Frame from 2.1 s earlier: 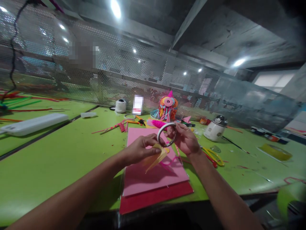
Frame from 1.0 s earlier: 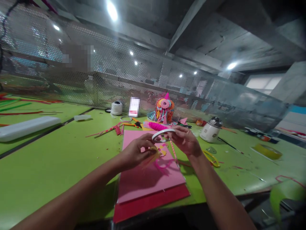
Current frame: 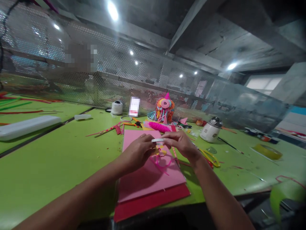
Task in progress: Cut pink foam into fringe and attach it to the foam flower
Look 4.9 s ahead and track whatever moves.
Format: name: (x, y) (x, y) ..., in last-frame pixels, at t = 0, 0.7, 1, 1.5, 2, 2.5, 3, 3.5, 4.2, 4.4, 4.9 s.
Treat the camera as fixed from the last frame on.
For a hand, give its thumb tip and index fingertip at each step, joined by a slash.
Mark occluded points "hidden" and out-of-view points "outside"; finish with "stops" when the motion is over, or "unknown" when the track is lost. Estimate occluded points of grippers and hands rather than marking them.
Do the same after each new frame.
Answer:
white tape roll: (159, 141) (159, 138) (159, 138) (158, 132) (159, 130) (157, 130) (157, 134) (158, 134) (158, 138) stops
yellow fringed strip: (154, 152) (150, 151) (150, 152) (148, 152) (147, 150) (148, 150) (149, 149) (151, 151) (147, 148) stops
left hand: (157, 150)/(157, 153) (155, 148)/(155, 153) (154, 147)/(156, 151) (153, 145)/(155, 148) (152, 143)/(155, 146) (153, 145)/(156, 149) (152, 146)/(156, 148) (154, 148)/(156, 151) (153, 142)/(156, 143) stops
right hand: (165, 141)/(160, 143) (170, 138)/(165, 141) (168, 138)/(165, 142) (173, 130)/(167, 131) (170, 130)/(164, 128) (167, 131)/(162, 130) (172, 130)/(165, 127) (171, 134)/(167, 134) (168, 141)/(160, 138) stops

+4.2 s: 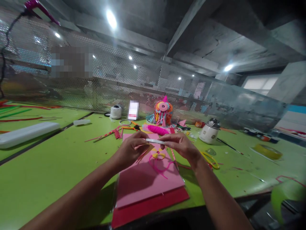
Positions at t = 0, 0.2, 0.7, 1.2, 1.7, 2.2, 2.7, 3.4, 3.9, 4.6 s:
white tape roll: (155, 142) (156, 142) (156, 141) (155, 141) (152, 137) (154, 141) (157, 143) (161, 151) (161, 153) (168, 171)
yellow fringed strip: (145, 151) (146, 151) (146, 151) (146, 151) (147, 150) (148, 154) (147, 154) (149, 153) (151, 155) (143, 158)
left hand: (150, 146)/(154, 147) (150, 146)/(155, 146) (150, 145)/(153, 146) (151, 146)/(154, 147) (150, 144)/(154, 144) (152, 147)/(156, 146) (153, 148)/(155, 150) (153, 145)/(156, 142) (154, 146)/(158, 144) (149, 150)/(148, 154)
right hand: (165, 145)/(158, 142) (165, 145)/(160, 141) (166, 144)/(159, 141) (164, 142)/(160, 140) (157, 140)/(158, 140) (155, 143)/(153, 146) (166, 142)/(161, 137) (155, 146)/(152, 139) (159, 138)/(157, 139) (151, 151)/(154, 155)

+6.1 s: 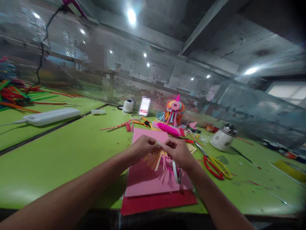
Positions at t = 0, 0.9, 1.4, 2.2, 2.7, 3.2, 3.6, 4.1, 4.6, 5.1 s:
white tape roll: (177, 171) (177, 170) (179, 171) (183, 170) (182, 169) (181, 168) stops
right hand: (160, 145)/(164, 150) (161, 146)/(164, 151) (163, 146)/(166, 151) (164, 147)/(166, 146) (166, 147)/(167, 150) stops

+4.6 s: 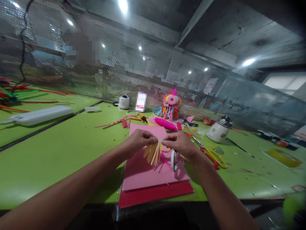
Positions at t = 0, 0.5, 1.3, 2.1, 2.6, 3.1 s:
white tape roll: (175, 160) (175, 161) (175, 160) (172, 162) (171, 161) (167, 158)
yellow fringed strip: (153, 153) (152, 155) (153, 152) (151, 153) (145, 152) (142, 151)
left hand: (158, 141)/(157, 143) (159, 143)/(158, 145) (158, 141)/(157, 143) (158, 141)/(156, 143) (155, 141)/(152, 142) (153, 141)/(150, 141)
right hand: (163, 143)/(162, 146) (162, 144)/(162, 149) (161, 141)/(161, 146) (158, 143)/(157, 145) (161, 145)/(159, 141) (164, 135)/(164, 139)

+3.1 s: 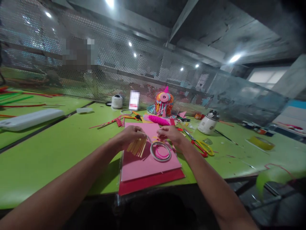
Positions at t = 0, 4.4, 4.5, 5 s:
yellow fringed strip: (137, 146) (131, 129) (132, 130) (138, 139)
red and yellow scissors: (199, 145) (188, 143) (189, 141) (193, 136)
left hand: (147, 137)/(145, 137) (135, 119)/(134, 119) (138, 120)/(136, 121) (145, 130)/(145, 129)
right hand: (157, 131)/(158, 135) (174, 140)/(175, 137) (183, 140)/(186, 137) (190, 134)/(193, 135)

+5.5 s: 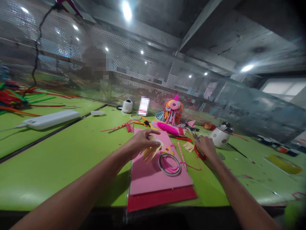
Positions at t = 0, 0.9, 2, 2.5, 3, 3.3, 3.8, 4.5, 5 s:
yellow fringed strip: (151, 151) (158, 156) (159, 160) (160, 158) (158, 158) (160, 162) (164, 164) (161, 161) (161, 163)
left hand: (161, 145)/(161, 134) (162, 144)/(161, 147) (162, 143)/(162, 147) (161, 145)/(162, 146) (162, 149)/(160, 150) (163, 151)/(161, 154) (161, 151)/(161, 156) (164, 149)/(162, 154) (161, 149)/(161, 154)
right hand: (194, 140)/(196, 140) (167, 147)/(168, 151) (167, 149)/(169, 153) (167, 148)/(169, 152) (169, 144)/(167, 143) (165, 147)/(165, 149) stops

